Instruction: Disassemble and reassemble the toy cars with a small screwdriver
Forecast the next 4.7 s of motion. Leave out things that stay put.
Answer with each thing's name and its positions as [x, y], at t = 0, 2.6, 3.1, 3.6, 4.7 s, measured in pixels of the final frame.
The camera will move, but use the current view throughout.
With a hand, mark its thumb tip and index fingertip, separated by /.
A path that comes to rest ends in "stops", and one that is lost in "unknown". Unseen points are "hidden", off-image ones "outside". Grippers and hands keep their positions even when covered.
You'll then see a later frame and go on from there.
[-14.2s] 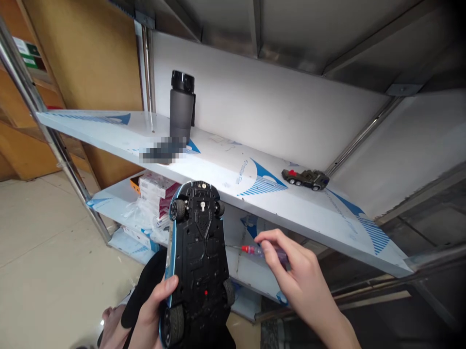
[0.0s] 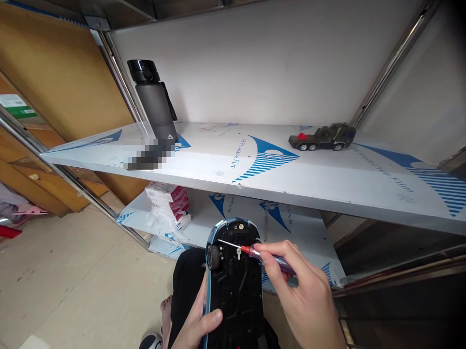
small purple and red screwdriver: [254, 253] [249, 119] [240, 132] [244, 127] [257, 282]
right hand: [263, 251]/[255, 258] [250, 106]/[253, 116] [235, 129]/[240, 135] [244, 111]/[250, 124] [266, 280]/[270, 287]

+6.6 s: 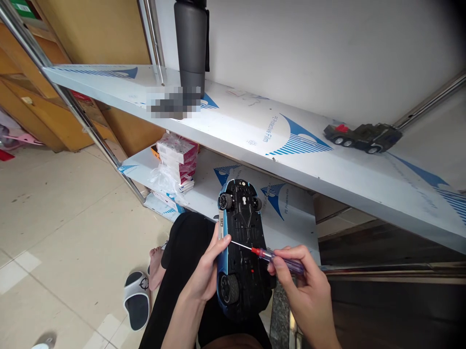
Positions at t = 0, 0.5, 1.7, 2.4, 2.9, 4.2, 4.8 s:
blue toy car with black underside: [242, 248] [243, 249] [240, 247] [234, 242] [225, 237] [227, 241] [229, 243]
small purple and red screwdriver: [264, 254] [269, 255] [267, 246] [262, 238] [249, 234] [251, 235] [254, 238]
left hand: [229, 234]/[227, 214] [230, 234]/[228, 215] [238, 249]/[228, 215] [238, 243]/[225, 213] [227, 236]/[217, 212] stops
right hand: [275, 257]/[274, 260] [281, 258]/[280, 260] [281, 245]/[277, 251] [282, 227]/[267, 223] [268, 227]/[253, 224] [264, 229]/[253, 227] [266, 228]/[256, 229]

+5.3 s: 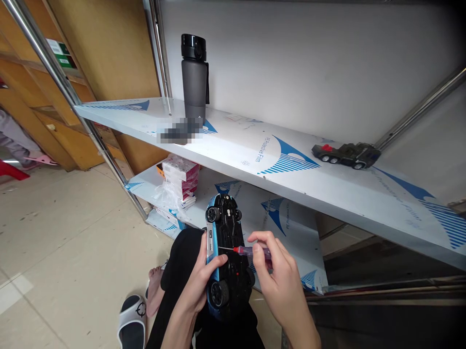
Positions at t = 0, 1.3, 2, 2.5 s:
small purple and red screwdriver: [245, 251] [243, 249] [248, 250] [293, 241]
left hand: [226, 251]/[219, 229] [224, 250]/[212, 226] [226, 251]/[211, 227] [208, 259]/[214, 239]
right hand: [258, 245]/[249, 245] [254, 244]/[247, 244] [258, 237]/[251, 248] [311, 235]/[296, 240]

